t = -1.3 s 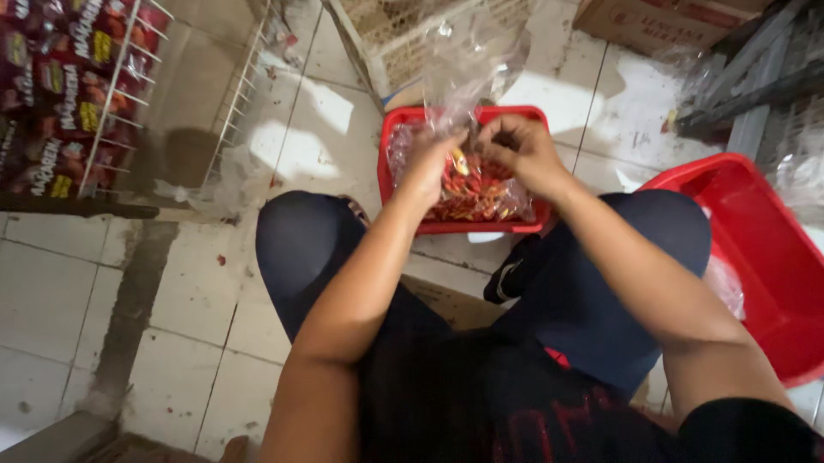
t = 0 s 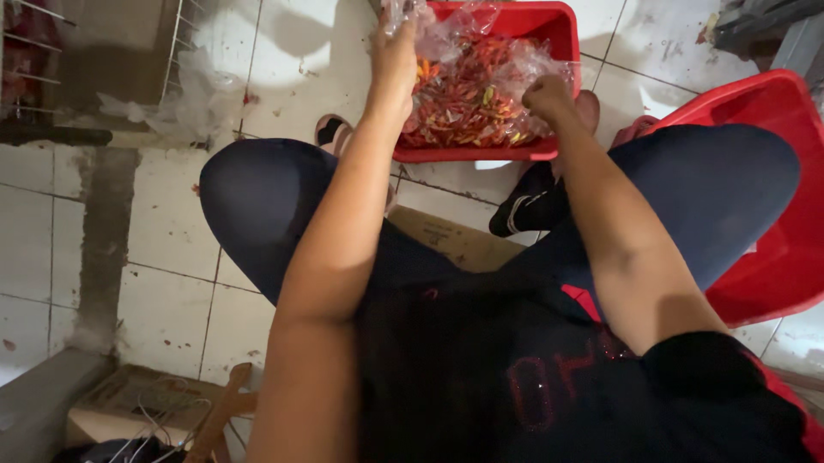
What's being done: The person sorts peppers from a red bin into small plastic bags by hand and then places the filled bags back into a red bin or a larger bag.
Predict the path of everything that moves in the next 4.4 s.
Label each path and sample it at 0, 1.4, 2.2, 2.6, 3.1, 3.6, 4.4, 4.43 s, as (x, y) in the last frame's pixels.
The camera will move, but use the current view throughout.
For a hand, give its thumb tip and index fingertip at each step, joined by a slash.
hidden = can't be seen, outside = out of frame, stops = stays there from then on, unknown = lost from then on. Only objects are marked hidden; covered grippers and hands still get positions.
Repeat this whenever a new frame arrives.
left hand: (411, 16)/(423, 13) (455, 108)/(452, 87) (448, 135)/(436, 87) (437, 106)/(413, 68) (427, 102)/(400, 61) (421, 97)/(407, 72) (428, 87)/(415, 61) (429, 86)/(415, 59)
right hand: (526, 101)/(527, 102) (475, 139)/(490, 109) (482, 132)/(487, 134) (473, 117)/(481, 110) (502, 58)/(499, 61) (513, 131)/(511, 127) (485, 111)/(479, 112) (486, 109)/(478, 110)

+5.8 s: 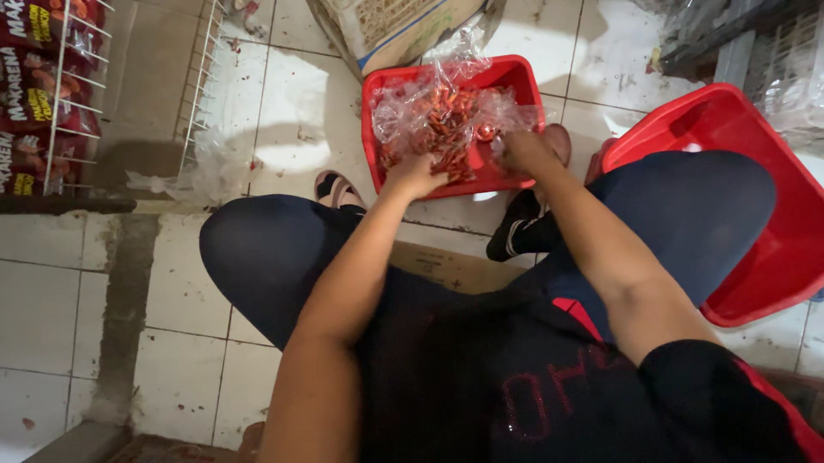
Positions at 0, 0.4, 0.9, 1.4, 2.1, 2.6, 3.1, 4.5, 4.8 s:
red bin of bagged peppers: (453, 127) (453, 127) (458, 132) (448, 136) (488, 88) (635, 150) (711, 305) (783, 412) (738, 427)
left hand: (446, 178)/(432, 161) (410, 144)/(395, 134) (419, 141)/(417, 138) (377, 133)/(361, 142) (378, 103)/(381, 111) (501, 27)/outside (695, 152)/(711, 141) (574, 198)/(593, 198) (548, 205)/(566, 195)
right hand: (502, 159)/(510, 153) (510, 132)/(527, 106) (515, 111)/(517, 104) (519, 156)/(538, 146) (616, 73)/(617, 87) (772, 269)/(781, 251) (657, 427)/(661, 419) (744, 402)/(737, 388) (772, 411)/(780, 404)

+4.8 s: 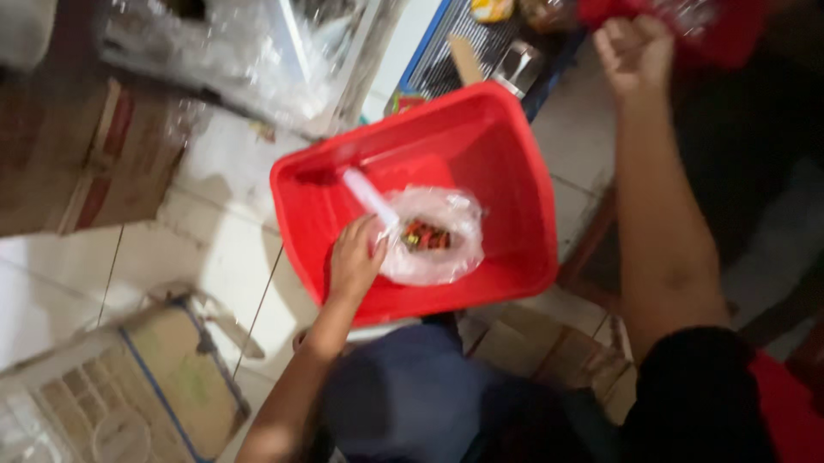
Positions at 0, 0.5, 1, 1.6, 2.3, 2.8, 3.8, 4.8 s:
mostly empty red bin: (415, 206) (415, 206) (415, 206) (415, 206) (415, 206) (415, 155) (238, 214) (246, 274)
white plastic bag of pepper scraps: (429, 237) (419, 228) (430, 202) (603, 52) (662, 93) (583, 158) stops
left hand: (379, 246)/(369, 223) (393, 246)/(379, 231) (373, 222)/(373, 201) (554, 24)/(537, 12) (648, 110)/(635, 63) (422, 164)/(399, 134) (232, 342)/(219, 331) (314, 365)/(302, 369)
right hand: (655, 6)/outside (453, 232)/(454, 193) (493, 206)/(488, 178) (643, 84)/(666, 51) (641, 155)/(689, 143) (522, 150)/(558, 97) (330, 167)/(311, 156) (338, 252)/(308, 241)

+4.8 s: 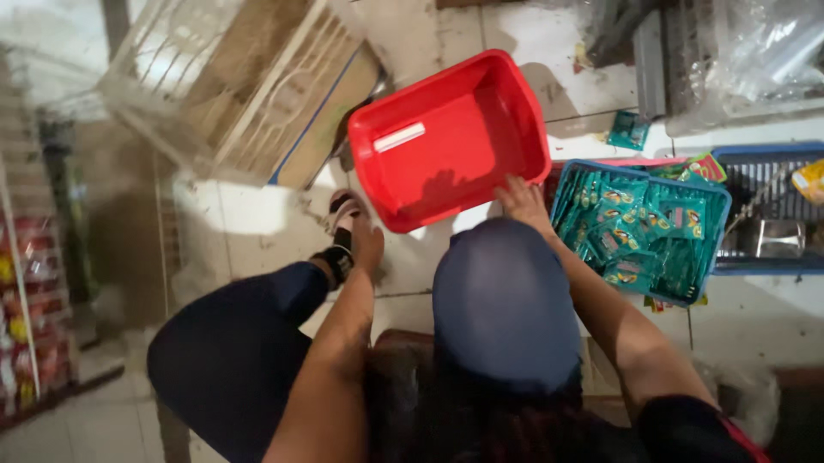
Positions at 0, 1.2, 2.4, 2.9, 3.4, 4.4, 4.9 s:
mostly empty red bin: (448, 141) (447, 103) (498, 94) stops
white plastic crate: (225, 84) (256, 85) (245, 101) (278, 166) (316, 173) (319, 179) (319, 179)
flat cardboard box with blue stripe: (277, 96) (277, 96) (286, 112) (341, 185) stops
blue basket of green sachets: (637, 231) (637, 231) (637, 231) (637, 231) (637, 231) (653, 230) (653, 220)
left hand: (378, 230)/(368, 221) (255, 142)/(240, 130) (291, 179)/(280, 171) (389, 244)/(376, 240) (414, 261)/(399, 240) (616, 235)/(596, 204) (584, 232)/(556, 217)
right hand: (497, 214)/(500, 184) (425, 124)/(426, 111) (347, 202)/(329, 174) (435, 221)/(418, 197) (396, 225)/(401, 205) (711, 268)/(722, 268) (728, 233)/(735, 254)

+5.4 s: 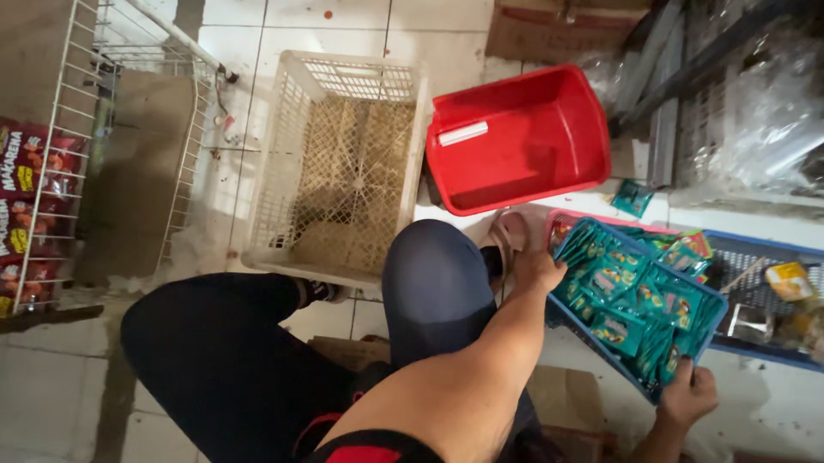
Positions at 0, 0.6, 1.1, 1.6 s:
blue basket of green sachets: (633, 306) (781, 217) (554, 19) (493, 50)
left hand: (563, 262)/(546, 264) (614, 188)/(582, 184) (384, 151)/(401, 160) (439, 168)/(449, 176)
right hand: (689, 353)/(682, 371) outside outside outside

